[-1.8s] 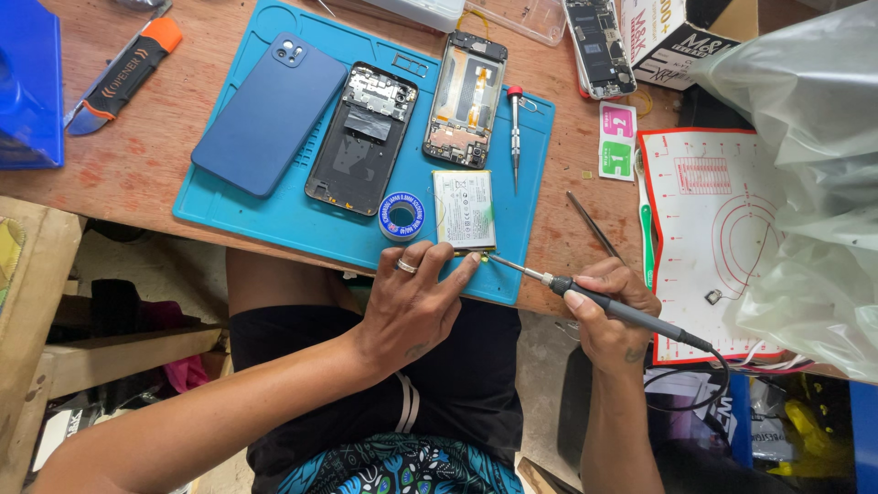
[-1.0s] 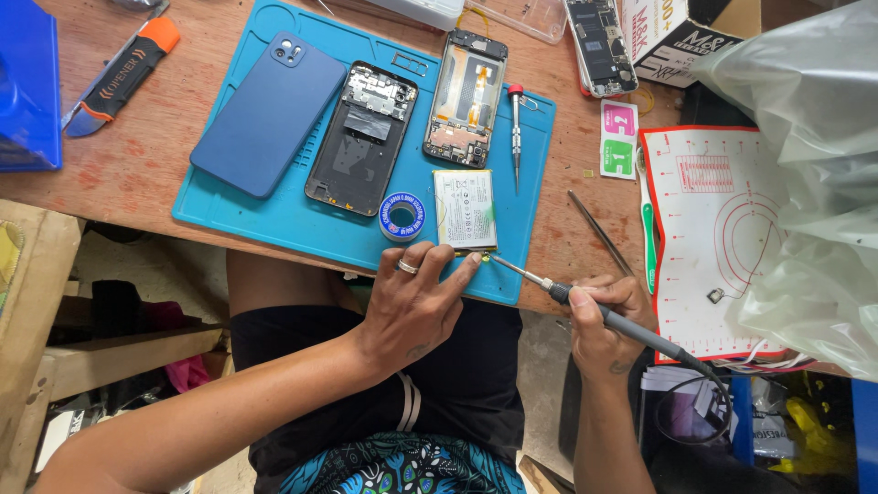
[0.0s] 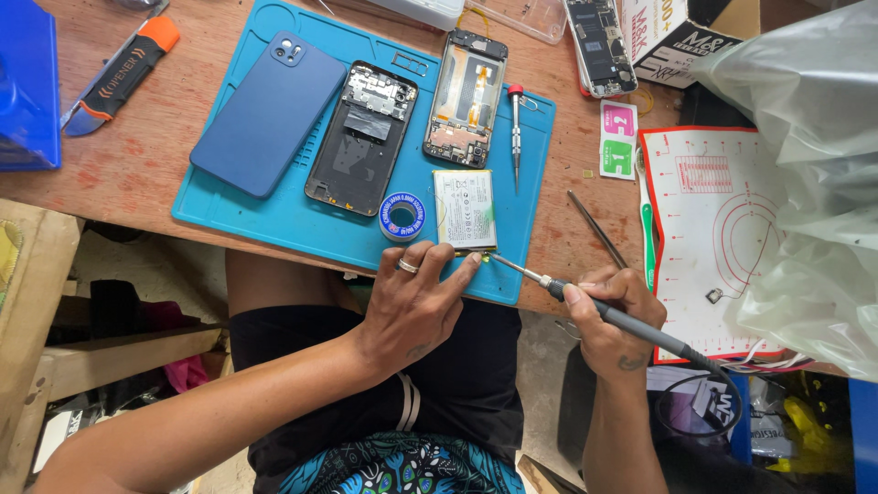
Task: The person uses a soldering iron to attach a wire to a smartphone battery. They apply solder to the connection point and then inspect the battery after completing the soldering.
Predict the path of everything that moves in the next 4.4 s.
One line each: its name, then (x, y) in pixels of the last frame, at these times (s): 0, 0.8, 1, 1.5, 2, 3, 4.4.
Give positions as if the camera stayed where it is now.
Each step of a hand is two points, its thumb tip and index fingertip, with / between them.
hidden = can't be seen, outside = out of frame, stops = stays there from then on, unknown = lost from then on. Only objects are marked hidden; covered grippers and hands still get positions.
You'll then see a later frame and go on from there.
grey soldering iron: (593, 305) (614, 301) (615, 300) (619, 300) (620, 300) (607, 303) (604, 302)
left hand: (460, 289)/(474, 258) (450, 285)/(466, 257) (450, 275)/(463, 253) (453, 210)/(427, 202) (465, 231)/(459, 228) (481, 254)/(476, 254) (480, 253)/(475, 255)
right hand: (570, 289)/(593, 297) (591, 287)/(609, 289) (594, 287)/(611, 288) (604, 287)/(621, 289) (604, 286)/(623, 289) (581, 283)/(600, 287) (576, 281)/(595, 286)

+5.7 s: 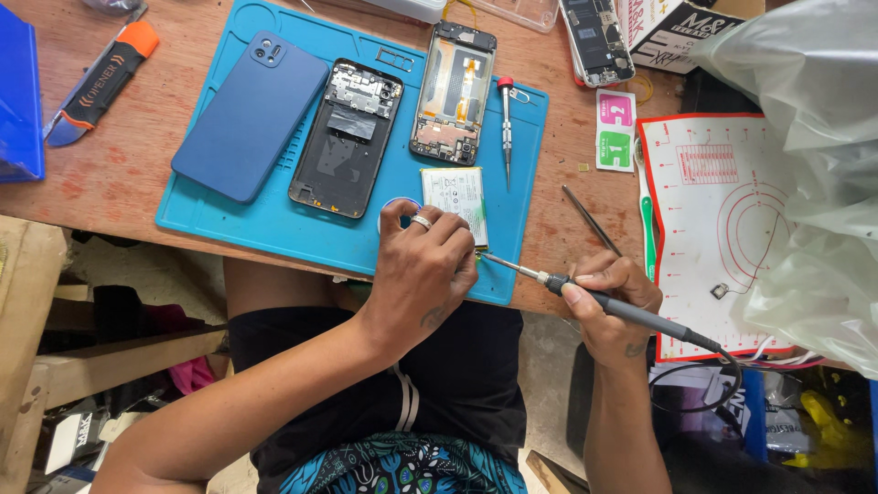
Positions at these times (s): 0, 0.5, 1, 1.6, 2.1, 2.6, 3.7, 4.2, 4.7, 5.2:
grey soldering iron: (601, 302) (599, 301) (599, 302) (606, 298) (607, 290) (605, 288) (603, 298) (602, 309) (600, 320) (609, 309)
blue solder wire spool: (401, 217) (400, 217) (399, 217) (400, 216) (398, 217) (399, 216) (382, 207) stops
left hand: (470, 254)/(464, 253) (470, 252)/(465, 254) (470, 251)/(465, 255) (472, 254)/(465, 255) (471, 252)/(465, 254) (470, 251)/(465, 254) (451, 238)/(445, 235) (439, 231)/(440, 218) (432, 243)/(452, 227) (452, 250)/(446, 246)
right hand: (570, 289)/(588, 288) (568, 290)/(587, 288) (567, 291)/(585, 288) (566, 286)/(585, 284) (564, 277)/(579, 278) (568, 280)/(583, 278) (567, 291)/(583, 287) (561, 292)/(579, 292) (558, 303)/(574, 303) (580, 294)/(597, 288)

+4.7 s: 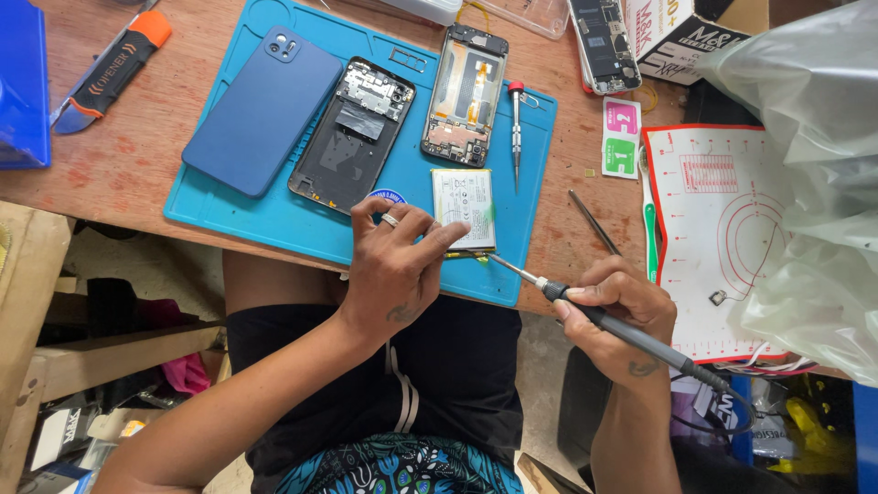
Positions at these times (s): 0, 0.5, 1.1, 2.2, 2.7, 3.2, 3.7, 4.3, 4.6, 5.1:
grey soldering iron: (604, 318) (612, 308) (618, 298) (603, 303) (598, 312) (600, 311) (667, 320) (647, 284) (679, 300) (696, 314)
left hand: (441, 240)/(460, 224) (459, 248)/(454, 244) (468, 253)/(456, 248) (468, 254)/(456, 251) (467, 255)/(455, 252) (466, 254)/(454, 251) (468, 254)/(456, 252) (465, 253)/(452, 250) (456, 211)/(443, 209) (454, 248)/(455, 241)
right hand: (562, 302)/(578, 301) (584, 293)/(601, 287) (594, 285)/(604, 279) (577, 284)/(590, 290) (568, 295)/(585, 298) (563, 295)/(579, 295) (659, 309)/(670, 300) (670, 287)/(662, 274) (711, 307)/(696, 314) (676, 321)/(702, 305)

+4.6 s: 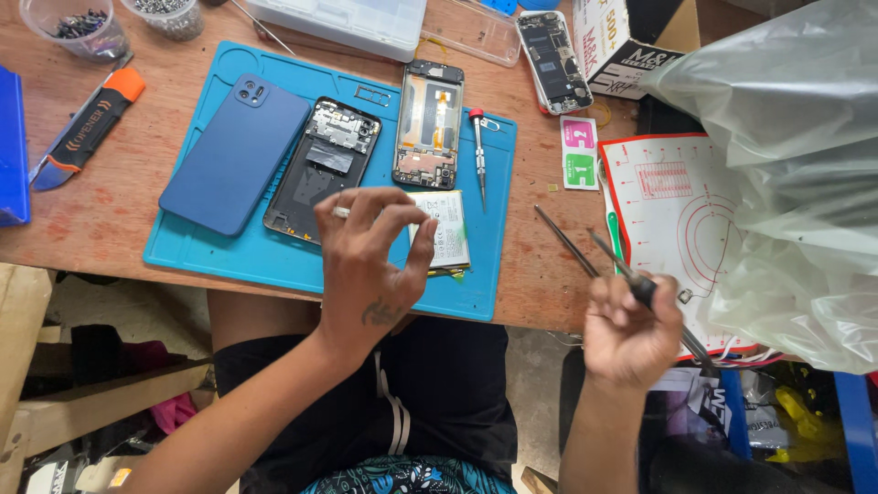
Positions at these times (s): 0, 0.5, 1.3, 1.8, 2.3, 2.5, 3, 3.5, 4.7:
grey soldering iron: (652, 299) (667, 312) (597, 283) (598, 280) (595, 282) (595, 282) (596, 274) (605, 293) (584, 302)
blue solder wire spool: hidden hidden (373, 227) (373, 233) (355, 220) stops
left hand: (432, 229)/(420, 227) (433, 264)/(434, 257) (399, 227)/(394, 212) (392, 235)/(391, 204) (439, 280)/(441, 273) (438, 277)/(438, 268) (434, 279)/(434, 271) (439, 291)/(446, 267) (439, 295)/(450, 267)
right hand: (681, 304)/(669, 311) (649, 320)/(673, 303) (578, 276)/(592, 264) (580, 273)/(594, 261) (576, 276)/(591, 263) (576, 276)/(590, 266) (578, 270)/(592, 259) (580, 283)/(596, 271) (548, 300)/(563, 289)

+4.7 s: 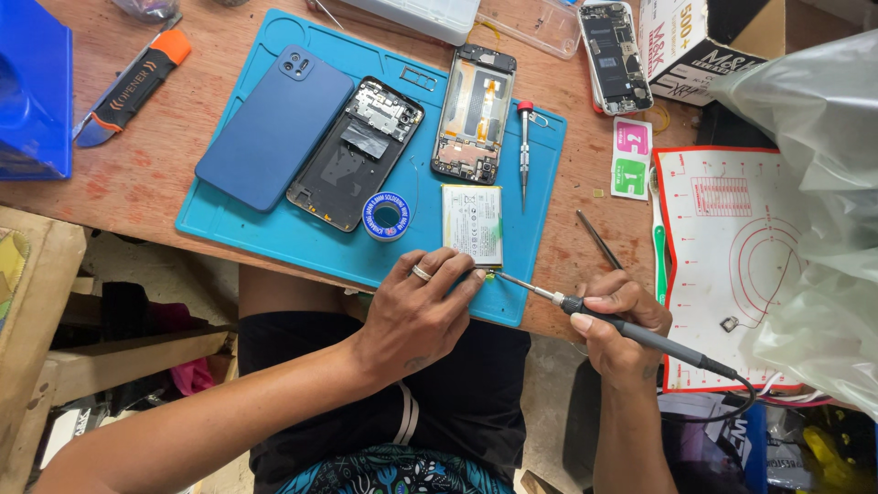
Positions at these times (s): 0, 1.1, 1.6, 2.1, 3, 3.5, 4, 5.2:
right hand: (577, 317)/(595, 308) (582, 315)/(597, 305) (578, 317)/(593, 307) (576, 319)/(592, 310) (590, 300)/(607, 310) (589, 297)/(606, 306) stops

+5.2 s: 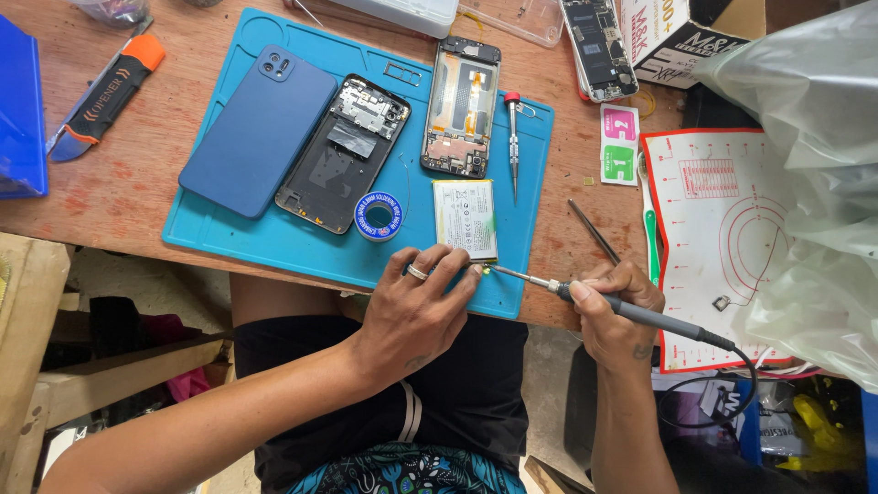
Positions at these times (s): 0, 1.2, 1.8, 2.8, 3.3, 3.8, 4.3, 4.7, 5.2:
left hand: (463, 302)/(473, 271) (463, 301)/(472, 275) (466, 300)/(472, 275) (465, 300)/(471, 275) (466, 301)/(471, 277) (457, 301)/(471, 270) (446, 292)/(459, 271) (452, 296)/(446, 287) (454, 292)/(444, 289)
right hand: (578, 286)/(599, 294) (570, 291)/(590, 288) (578, 287)/(597, 288) (573, 293)/(593, 296) (570, 294)/(589, 296) (595, 291)/(613, 290) stops

